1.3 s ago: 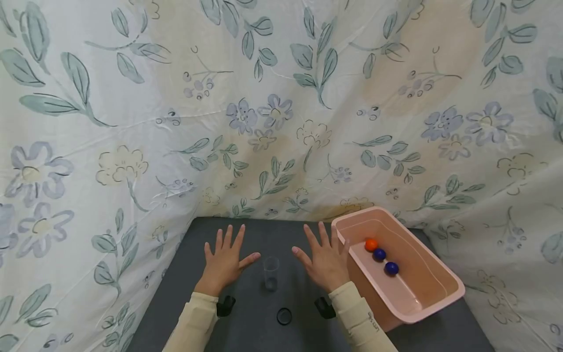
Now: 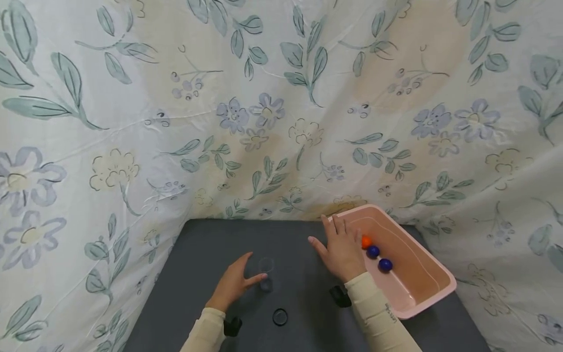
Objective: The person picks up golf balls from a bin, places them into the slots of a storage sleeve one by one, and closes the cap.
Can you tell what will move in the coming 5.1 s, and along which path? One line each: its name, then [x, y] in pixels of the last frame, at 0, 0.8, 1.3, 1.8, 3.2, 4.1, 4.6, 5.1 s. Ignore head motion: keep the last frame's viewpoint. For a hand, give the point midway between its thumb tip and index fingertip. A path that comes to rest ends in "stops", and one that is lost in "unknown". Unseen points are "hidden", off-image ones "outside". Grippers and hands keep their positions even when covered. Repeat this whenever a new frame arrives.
clear plastic tube sleeve: [266, 274] [268, 272] [267, 261] [266, 259] [263, 261] stops
blue golf ball: [385, 265] [385, 265] [385, 265] [385, 265] hidden hidden hidden [371, 251]
left hand: [261, 265] [271, 270] [271, 263] [269, 261] [266, 262] stops
right hand: [318, 228] [345, 221] [357, 220] [368, 228] [386, 261] [388, 258] [379, 245] [376, 253]

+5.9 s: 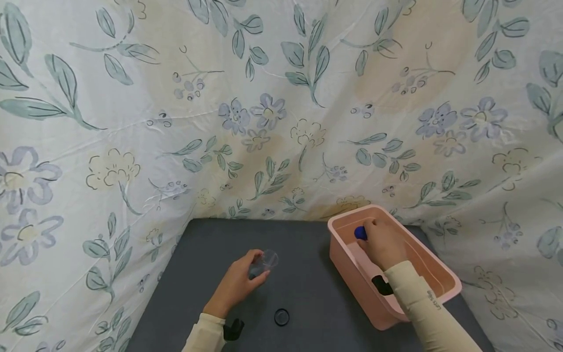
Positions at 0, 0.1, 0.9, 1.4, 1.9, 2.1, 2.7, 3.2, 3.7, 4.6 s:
blue golf ball: [360, 233] [358, 232] [321, 239] [296, 249] [280, 253] [277, 255] [262, 268] [260, 271] stops
right hand: [363, 235] [361, 235] [323, 241] [296, 251] [281, 256] [277, 256] [278, 255] [294, 246] [327, 230] [362, 230]

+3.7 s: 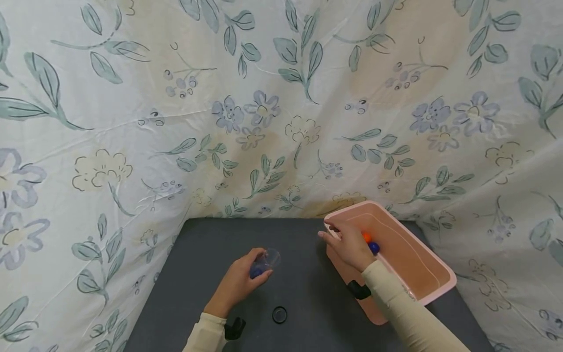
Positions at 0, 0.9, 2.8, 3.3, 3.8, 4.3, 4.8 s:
blue golf ball: [374, 248] hidden hidden hidden hidden [359, 237] [352, 232]
right hand: [323, 227] [357, 227] unknown

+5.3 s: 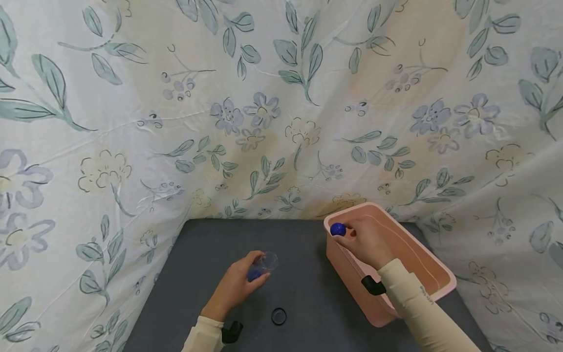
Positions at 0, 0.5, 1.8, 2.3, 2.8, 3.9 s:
blue golf ball: [338, 230] [316, 238] [273, 259] [260, 274] stops
right hand: [339, 239] [317, 243] [275, 263] [296, 243] [326, 229] [366, 229]

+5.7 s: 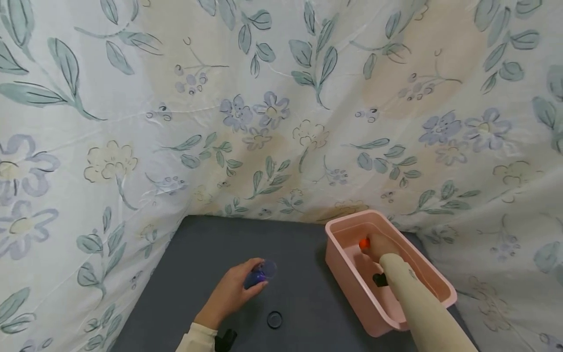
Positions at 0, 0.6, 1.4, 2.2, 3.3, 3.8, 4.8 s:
clear plastic tube sleeve: [262, 274] [262, 273] [264, 275] [262, 276] [256, 277] [250, 280] [249, 285]
orange golf ball: [364, 243] [360, 233] [332, 234] [287, 255] [265, 269] [253, 272] [251, 279]
left hand: [268, 275] [268, 275] [270, 275] [270, 276] [267, 274] [257, 276] [253, 281]
right hand: [366, 246] [362, 234] [331, 238] [286, 257] [271, 267] [275, 274] [278, 297]

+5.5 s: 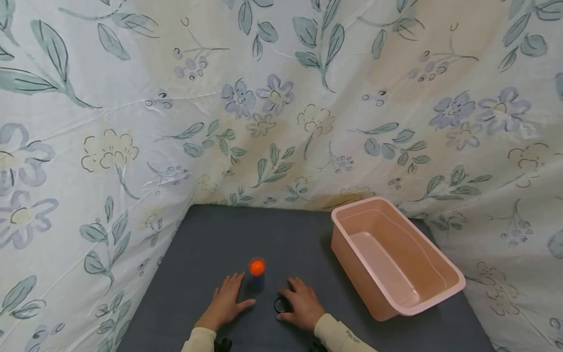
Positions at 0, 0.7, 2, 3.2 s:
black round cap: [281, 305] [281, 296] [260, 262] [254, 262]
left hand: [250, 288] [250, 279] [257, 266] [254, 266]
right hand: [279, 306] [279, 298] [260, 262] [257, 263]

